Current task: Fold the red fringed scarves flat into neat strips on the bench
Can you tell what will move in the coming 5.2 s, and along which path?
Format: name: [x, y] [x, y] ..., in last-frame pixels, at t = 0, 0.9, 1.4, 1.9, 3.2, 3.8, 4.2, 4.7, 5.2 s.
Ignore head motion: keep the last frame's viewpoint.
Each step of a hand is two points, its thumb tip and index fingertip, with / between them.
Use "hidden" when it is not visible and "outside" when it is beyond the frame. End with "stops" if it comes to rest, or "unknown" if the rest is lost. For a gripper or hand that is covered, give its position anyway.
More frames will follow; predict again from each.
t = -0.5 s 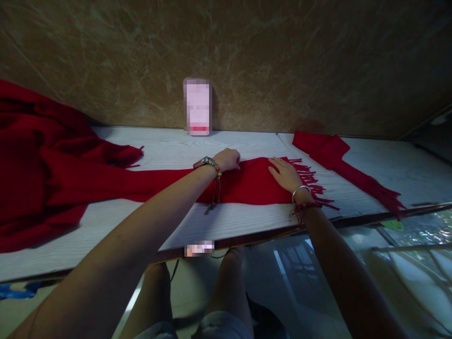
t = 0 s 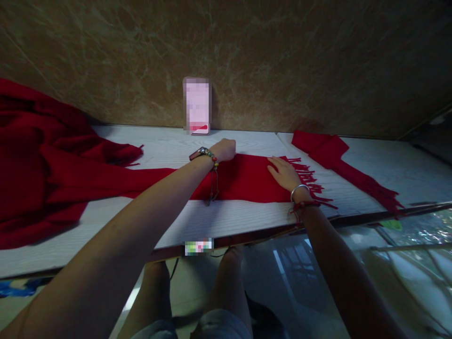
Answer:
left hand: [231, 154]/[232, 153] [233, 163]/[228, 161] [225, 162]/[228, 164] [221, 163]/[225, 163] [209, 158]/[217, 153] [257, 173]/[254, 164] [256, 173]/[253, 161] [247, 176]/[246, 164] [231, 173]/[228, 162]

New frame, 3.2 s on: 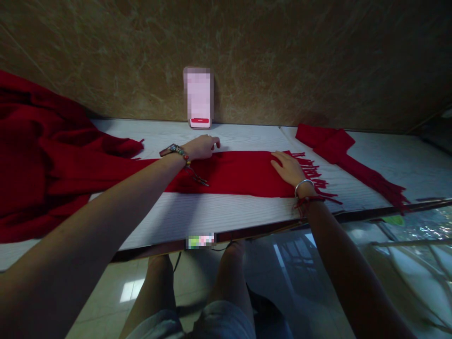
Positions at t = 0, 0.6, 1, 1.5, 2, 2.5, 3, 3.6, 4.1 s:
left hand: [211, 153]/[219, 148] [260, 168]/[256, 158] [259, 168]/[255, 156] [249, 171]/[248, 159] [233, 168]/[230, 156] [256, 170]/[254, 159] [249, 174]/[249, 164] [242, 182]/[242, 170] [250, 176]/[250, 166]
right hand: [272, 161]/[268, 154] [272, 161]/[268, 154] [272, 161]/[268, 154] [272, 161]/[268, 154] [272, 161]/[268, 154] [272, 161]/[268, 154] [272, 161]/[269, 154] [279, 159]/[274, 152] [285, 155]/[280, 149]

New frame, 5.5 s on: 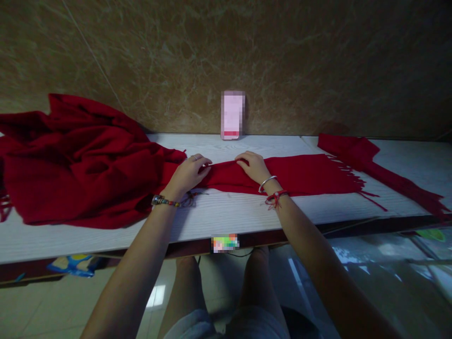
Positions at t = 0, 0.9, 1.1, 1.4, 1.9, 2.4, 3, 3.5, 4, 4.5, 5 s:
left hand: [208, 166]/[212, 164] [210, 177]/[215, 173] [208, 172]/[213, 171] [221, 186]/[223, 178] [216, 177]/[223, 172] [216, 173]/[222, 165] [216, 173]/[222, 163] [216, 174]/[224, 170] [221, 172]/[225, 171] [220, 167]/[223, 168] [228, 179]/[230, 173]
right hand: [238, 162]/[232, 164] [234, 168]/[230, 169] [237, 183]/[233, 176] [246, 187]/[239, 190] [253, 180]/[247, 173] [247, 186]/[240, 184] [252, 179]/[244, 179] [254, 173]/[251, 178] [251, 182]/[246, 180] [256, 174]/[246, 171] [251, 178]/[245, 175]

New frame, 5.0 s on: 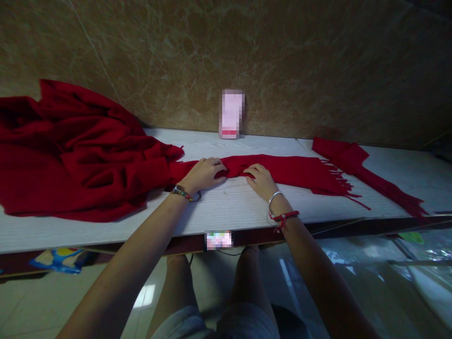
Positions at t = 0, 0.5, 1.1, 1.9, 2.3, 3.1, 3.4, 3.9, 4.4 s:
left hand: [224, 177]/[226, 171] [221, 168]/[223, 169] [223, 166]/[225, 168] [222, 165]/[225, 165] [222, 166]/[226, 165] [223, 169]/[225, 165] [223, 173]/[227, 162] [211, 158]/[216, 152] [211, 165]/[218, 168]
right hand: [248, 176]/[241, 174] [245, 177]/[242, 174] [245, 175]/[241, 169] [243, 173]/[239, 170] [245, 172]/[240, 172] [248, 174]/[241, 170] [247, 173]/[243, 170] [242, 183]/[239, 182] [242, 192]/[237, 190]

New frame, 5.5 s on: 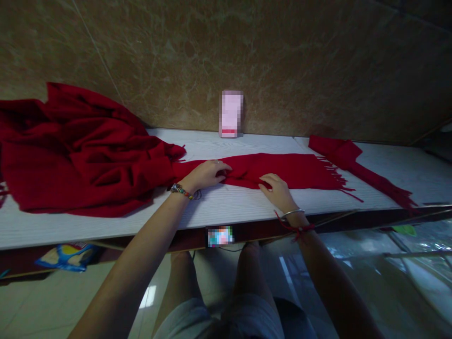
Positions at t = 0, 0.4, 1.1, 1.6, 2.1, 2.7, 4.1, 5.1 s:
left hand: [224, 177]/[232, 171] [221, 168]/[229, 168] [213, 172]/[219, 177] [229, 182]/[231, 180] [231, 181]/[224, 187] [219, 181]/[221, 174] [207, 178]/[207, 179] [196, 172]/[196, 175]
right hand: [262, 183]/[255, 182] [267, 180]/[259, 180] [265, 186]/[256, 187] [260, 186]/[258, 188] [255, 184]/[256, 186] [253, 186]/[247, 183] [235, 182]/[227, 180] [249, 177]/[234, 173]

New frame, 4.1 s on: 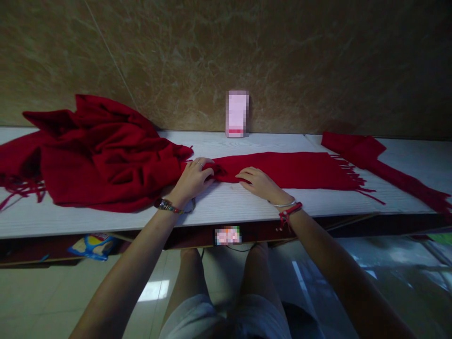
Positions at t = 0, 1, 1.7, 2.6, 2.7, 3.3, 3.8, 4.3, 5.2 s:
left hand: [212, 178]/[212, 179] [200, 171]/[201, 174] [210, 182]/[211, 177] [215, 191]/[220, 179] [216, 192]/[220, 182] [209, 185]/[211, 178] [207, 183]/[211, 177] [203, 180]/[209, 176] [205, 187]/[205, 179]
right hand: [239, 181]/[232, 180] [254, 177]/[239, 172] [243, 184]/[238, 183] [245, 191]/[240, 187] [246, 189]/[240, 187] [245, 186]/[244, 186] [244, 188]/[242, 190] [243, 190]/[241, 190] [249, 189]/[247, 192]

